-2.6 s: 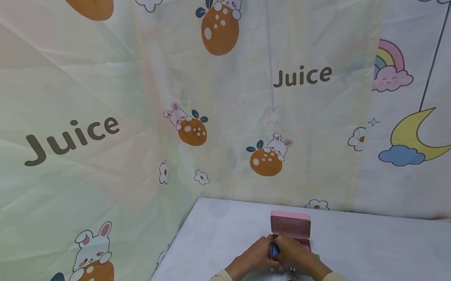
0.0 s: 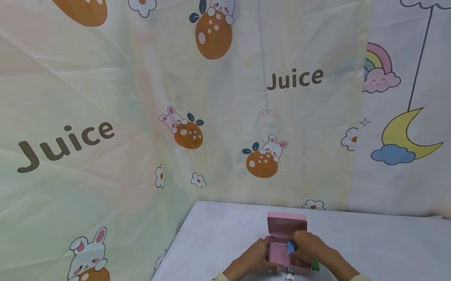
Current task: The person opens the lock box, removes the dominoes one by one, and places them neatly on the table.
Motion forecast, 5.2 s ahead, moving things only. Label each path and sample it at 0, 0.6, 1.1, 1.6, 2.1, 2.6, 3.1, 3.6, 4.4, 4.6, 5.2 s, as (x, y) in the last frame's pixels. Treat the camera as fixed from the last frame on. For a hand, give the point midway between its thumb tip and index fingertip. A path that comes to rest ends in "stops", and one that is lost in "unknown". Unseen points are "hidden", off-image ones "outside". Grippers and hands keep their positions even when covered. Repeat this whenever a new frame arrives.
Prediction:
light blue domino: (290, 247) (298, 248) (301, 250) (304, 250) (311, 251) (316, 254) (320, 258) stops
right hand: (291, 253) (297, 254) (298, 253) (302, 255) (312, 257) (317, 259) (322, 264) (324, 267) (324, 267) (323, 266) (305, 253)

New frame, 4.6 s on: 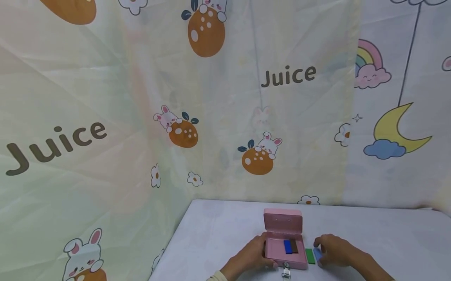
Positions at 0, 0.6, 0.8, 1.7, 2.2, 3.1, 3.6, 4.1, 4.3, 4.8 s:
brown domino: (294, 247) (294, 247) (294, 247) (291, 246) (285, 246) (277, 246) stops
dark blue domino: (288, 247) (288, 247) (288, 247) (288, 247) (280, 248) (272, 249) (270, 246) stops
right hand: (319, 259) (300, 247) (297, 249) (292, 252) (285, 254) (276, 252) (272, 251) (275, 250) stops

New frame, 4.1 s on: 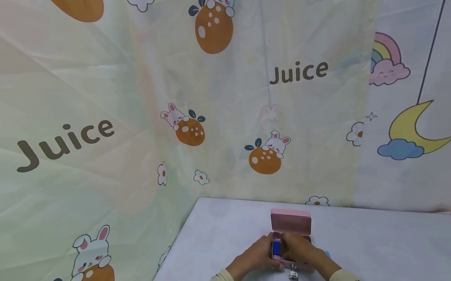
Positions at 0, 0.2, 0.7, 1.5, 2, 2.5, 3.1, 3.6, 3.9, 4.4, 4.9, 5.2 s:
brown domino: (284, 246) (284, 246) (286, 245) (281, 245) (278, 245) (278, 245) (282, 243) (287, 244) (289, 244) (294, 244) (298, 245) (301, 244)
right hand: (282, 252) (283, 253) (283, 253) (282, 252) (279, 252) (280, 252) (283, 250) (287, 251) (290, 251) (295, 253) (300, 254) (301, 254)

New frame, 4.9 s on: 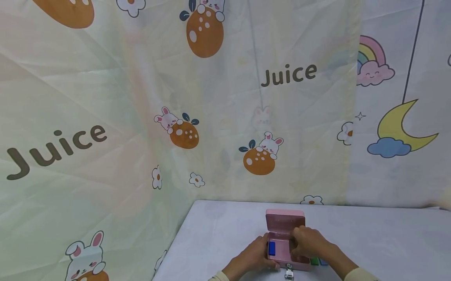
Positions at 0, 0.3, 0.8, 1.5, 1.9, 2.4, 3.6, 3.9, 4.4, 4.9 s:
brown domino: (293, 244) (296, 243) (298, 244) (300, 243) (301, 242) (304, 243) (315, 247) (317, 250) (325, 252) (330, 255)
right hand: (295, 253) (296, 252) (299, 252) (299, 249) (301, 249) (304, 249) (316, 255) (319, 256) (325, 258) (331, 260)

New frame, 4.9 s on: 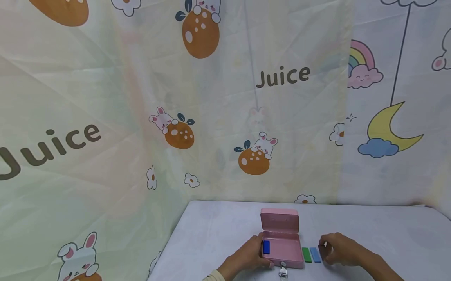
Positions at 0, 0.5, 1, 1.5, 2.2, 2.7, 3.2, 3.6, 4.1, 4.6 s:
right hand: (324, 258) (326, 259) (325, 259) (325, 260) (313, 251) (286, 246) (272, 248) (269, 249) stops

